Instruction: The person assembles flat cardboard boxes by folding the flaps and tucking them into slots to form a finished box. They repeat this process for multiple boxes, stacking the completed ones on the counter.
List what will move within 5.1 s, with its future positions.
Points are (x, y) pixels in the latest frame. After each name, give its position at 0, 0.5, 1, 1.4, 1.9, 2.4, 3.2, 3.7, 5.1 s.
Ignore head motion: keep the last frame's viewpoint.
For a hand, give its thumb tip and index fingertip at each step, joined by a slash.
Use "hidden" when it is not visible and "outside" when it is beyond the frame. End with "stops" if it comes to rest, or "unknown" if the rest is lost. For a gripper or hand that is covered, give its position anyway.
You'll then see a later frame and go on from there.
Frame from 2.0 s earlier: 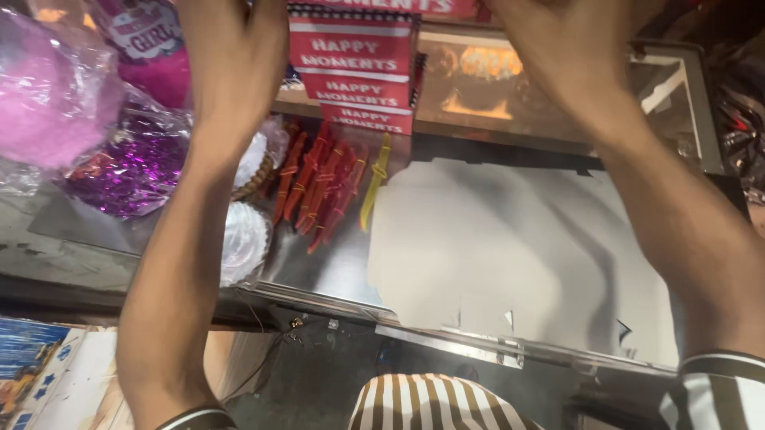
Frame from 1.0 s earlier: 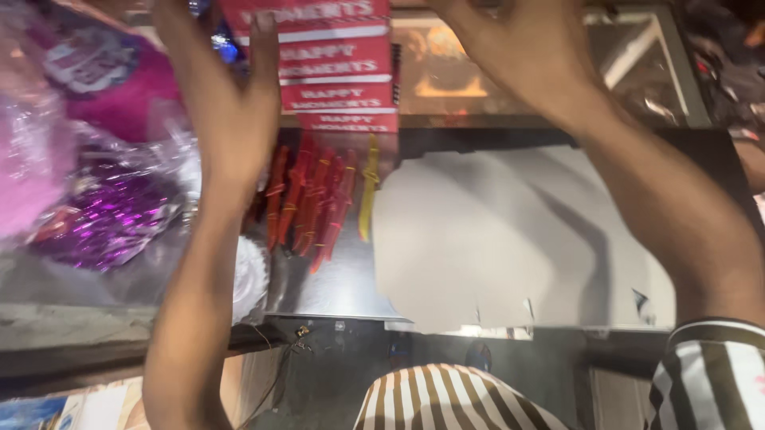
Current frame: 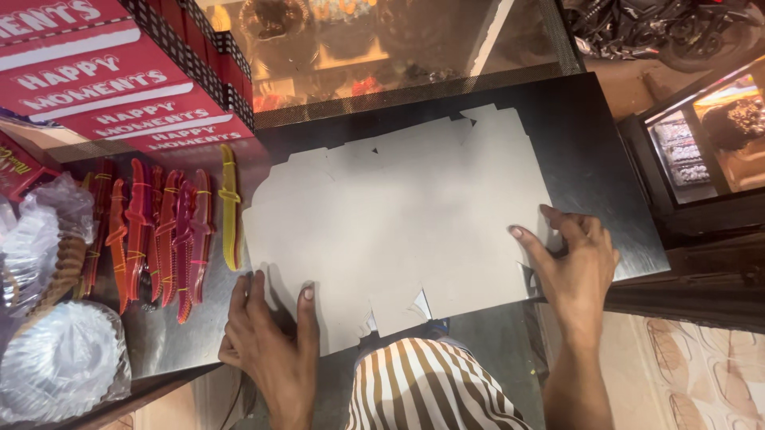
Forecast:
flat cardboard box blank with red printed side: (400, 227) (407, 229) (406, 231) (387, 236) (372, 237) (372, 234) stops
left hand: (310, 295)/(257, 275) (288, 288)/(254, 261) (448, 227)/(444, 209) (471, 212)/(459, 182) (450, 226)/(444, 204) (438, 230)/(431, 187) (447, 231)/(436, 186) stops
right hand: (510, 236)/(545, 215) (541, 224)/(555, 212) (544, 201)/(538, 191) (511, 201)/(508, 189) (477, 200)/(458, 174) (468, 203)/(463, 170) (467, 178)/(455, 155) (475, 187)/(457, 163) (515, 288)/(491, 245)

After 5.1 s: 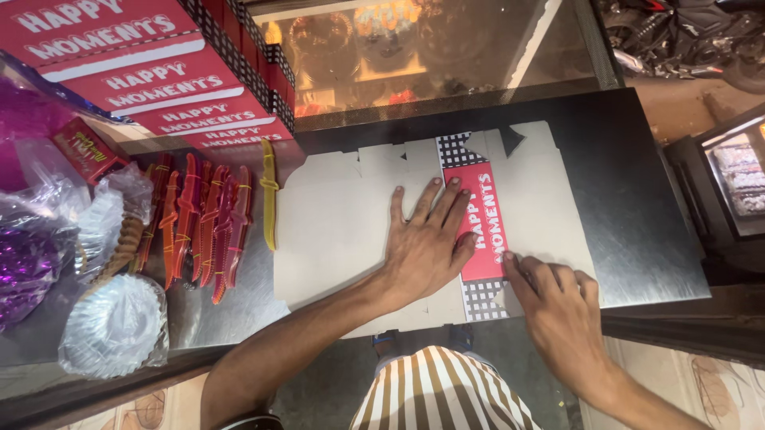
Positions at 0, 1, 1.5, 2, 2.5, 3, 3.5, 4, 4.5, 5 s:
flat cardboard box blank with red printed side: (392, 233) (395, 236) (419, 232) (403, 238) stops
left hand: (469, 239)/(461, 193) (479, 233)/(505, 227) (474, 205)/(488, 199) (395, 245)/(427, 232) (392, 247)/(425, 229) (400, 249)/(423, 234) stops
right hand: (535, 300)/(511, 254) (542, 304)/(516, 280) (576, 257)/(565, 230) (486, 260)/(461, 227) (486, 254)/(451, 229) (443, 218)/(447, 174) (446, 210)/(451, 173) (443, 225)/(453, 182) (460, 262)/(453, 182) (450, 250)/(455, 183)

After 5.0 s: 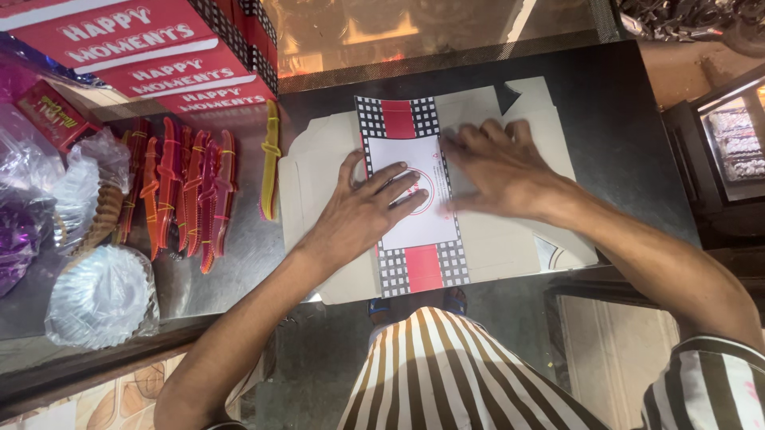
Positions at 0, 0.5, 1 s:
right hand: (444, 211)/(449, 141) (459, 163)/(443, 133) (450, 161)/(448, 142)

